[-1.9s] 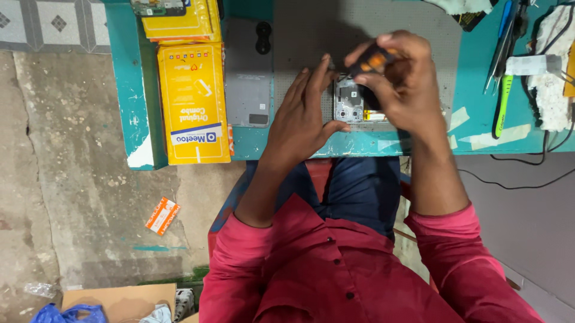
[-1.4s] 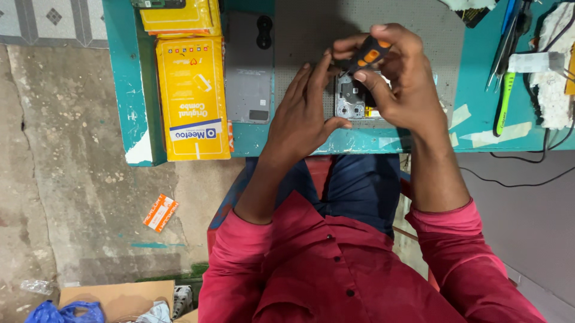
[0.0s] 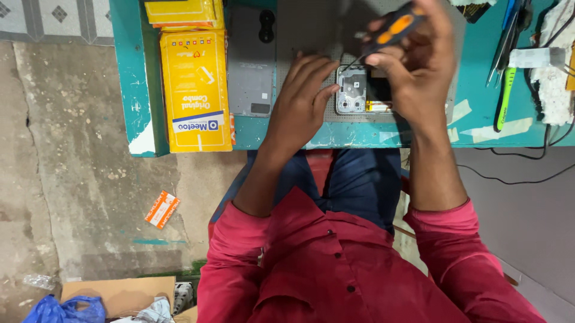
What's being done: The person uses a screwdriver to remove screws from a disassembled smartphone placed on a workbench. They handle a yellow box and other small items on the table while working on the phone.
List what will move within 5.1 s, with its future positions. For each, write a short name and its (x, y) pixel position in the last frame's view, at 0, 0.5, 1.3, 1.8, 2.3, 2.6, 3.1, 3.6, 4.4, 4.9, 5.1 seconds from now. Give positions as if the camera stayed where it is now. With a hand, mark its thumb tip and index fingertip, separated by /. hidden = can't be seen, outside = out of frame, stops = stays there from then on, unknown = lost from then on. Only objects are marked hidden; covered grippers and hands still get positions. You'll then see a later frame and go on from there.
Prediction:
black and orange screwdriver: (386, 36) (412, 52) (421, 37) (423, 44) (415, 51) (405, 45) (403, 38) (402, 31) (401, 40) (405, 37) (402, 32)
left hand: (338, 90)/(334, 61) (345, 96)/(343, 88) (337, 74)/(337, 60) (342, 64)/(337, 56) (339, 62)/(332, 58) (342, 59)/(329, 63) (359, 117)/(336, 50) (355, 116)/(340, 51) (350, 97)/(331, 68) (331, 83)/(329, 83) (320, 80)/(330, 62)
right hand: (367, 56)/(415, 5) (382, 71)/(469, 14) (393, 54)/(478, 17) (395, 61)/(473, 28) (391, 66)/(464, 28) (384, 61)/(434, 25) (381, 57)/(425, 17) (377, 53)/(426, 10) (383, 61)/(421, 15) (378, 61)/(426, 8) (384, 53)/outside

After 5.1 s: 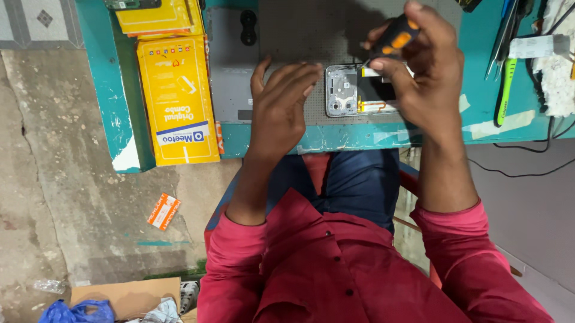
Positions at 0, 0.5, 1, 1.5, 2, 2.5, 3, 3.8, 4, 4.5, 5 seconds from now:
black and orange screwdriver: (390, 41) (392, 42) (390, 40) (392, 39) (396, 36) (394, 38) (397, 41) (389, 51) (388, 70) (392, 64) (382, 67)
left hand: (308, 90)/(318, 71) (344, 125)/(328, 59) (343, 122)/(328, 56) (344, 118)/(323, 51) (345, 118)/(323, 51) (343, 120)/(320, 50) (345, 120)/(322, 51) (346, 123)/(321, 53) (343, 129)/(320, 66) (342, 117)/(317, 45) (342, 115)/(317, 40)
right hand: (373, 62)/(408, 9) (381, 59)/(412, 18) (367, 61)/(411, 11) (373, 67)/(417, 15) (366, 59)/(421, 15) (372, 65)/(423, 12) (370, 64)/(428, 23) (375, 71)/(408, 22) (367, 88)/(411, 42) (364, 77)/(439, 36) (356, 79)/(419, 39)

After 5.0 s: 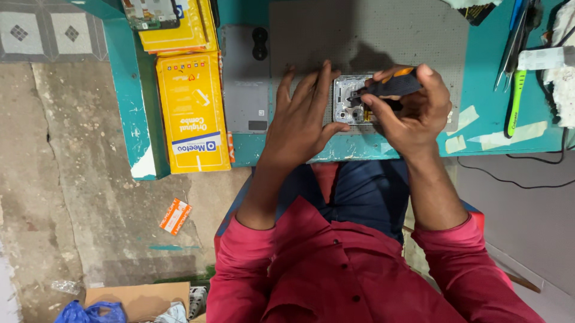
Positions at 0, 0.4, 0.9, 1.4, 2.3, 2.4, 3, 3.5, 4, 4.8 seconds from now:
black and orange screwdriver: (386, 87) (362, 91) (360, 89) (360, 119) (372, 94) (363, 87) (368, 75) (367, 83) (362, 81) (374, 75)
left hand: (349, 132)/(325, 62) (348, 135)/(325, 65) (351, 133)/(328, 65) (347, 132)/(333, 73) (352, 138)/(329, 68) (350, 132)/(326, 65) (348, 134)/(324, 66) (345, 134)/(329, 75) (345, 134)/(336, 84) (344, 134)/(331, 79)
right hand: (362, 98)/(420, 63) (348, 102)/(372, 74) (355, 112)/(372, 83) (339, 125)/(363, 94) (348, 103)/(381, 73) (354, 102)/(373, 60) (346, 101)/(380, 59) (359, 105)/(384, 68) (341, 108)/(378, 68) (354, 94)/(391, 61)

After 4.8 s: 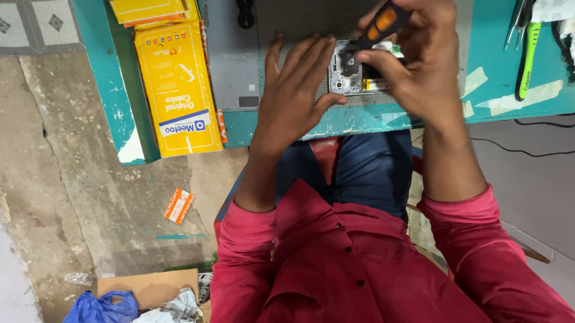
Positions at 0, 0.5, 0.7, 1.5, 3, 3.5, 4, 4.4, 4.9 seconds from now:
black and orange screwdriver: (378, 28) (370, 42) (381, 33) (418, 47) (381, 40) (389, 41) (392, 34) (393, 33) (392, 42)
right hand: (357, 53)/(397, 8) (344, 80)/(386, 21) (364, 52)/(412, 8) (386, 61)/(462, 23) (369, 57)/(397, 17) (375, 66)/(407, 20) (362, 58)/(409, 7) (359, 54)/(413, 2) (368, 66)/(413, 17)

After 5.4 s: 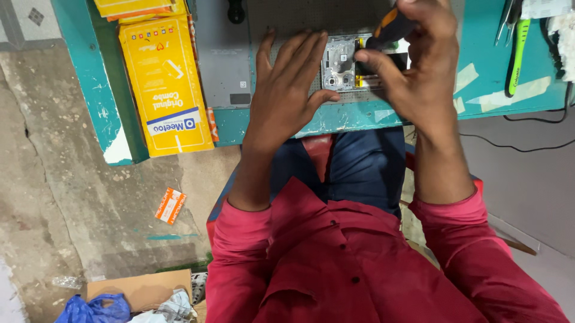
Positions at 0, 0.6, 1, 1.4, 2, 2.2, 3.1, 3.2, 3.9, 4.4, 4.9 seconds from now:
black and orange screwdriver: (386, 31) (377, 36) (380, 32) (388, 28) (409, 52) (389, 52) (341, 74) (343, 67) (356, 40) (354, 46) (356, 51)
right hand: (356, 53)/(404, 3) (352, 67)/(393, 14) (355, 60)/(403, 11) (361, 55)/(407, 7) (372, 63)/(462, 18) (360, 67)/(438, 22) (332, 75)/(348, 53) (359, 67)/(355, 55) (333, 66)/(368, 15) (347, 70)/(371, 25) (340, 80)/(373, 31)

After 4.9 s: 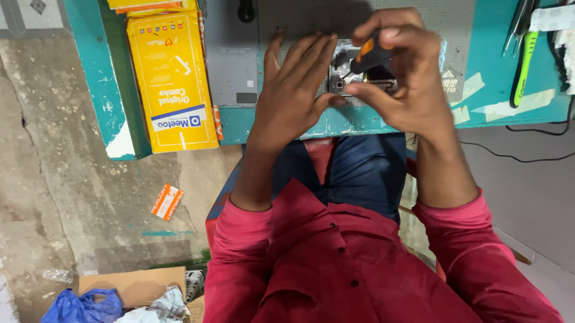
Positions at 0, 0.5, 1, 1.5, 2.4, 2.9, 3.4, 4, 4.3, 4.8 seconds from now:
black and orange screwdriver: (367, 56) (368, 54) (363, 52) (363, 51) (366, 53) (364, 52) (385, 65) (376, 78) (348, 87) (348, 83)
right hand: (348, 84)/(387, 37) (356, 76)/(388, 33) (344, 83)/(380, 44) (355, 75)/(386, 34) (350, 80)/(381, 30) (354, 74)/(383, 27) (354, 81)/(425, 42) (348, 91)/(412, 63) (337, 92)/(354, 81) (359, 87)/(358, 74)

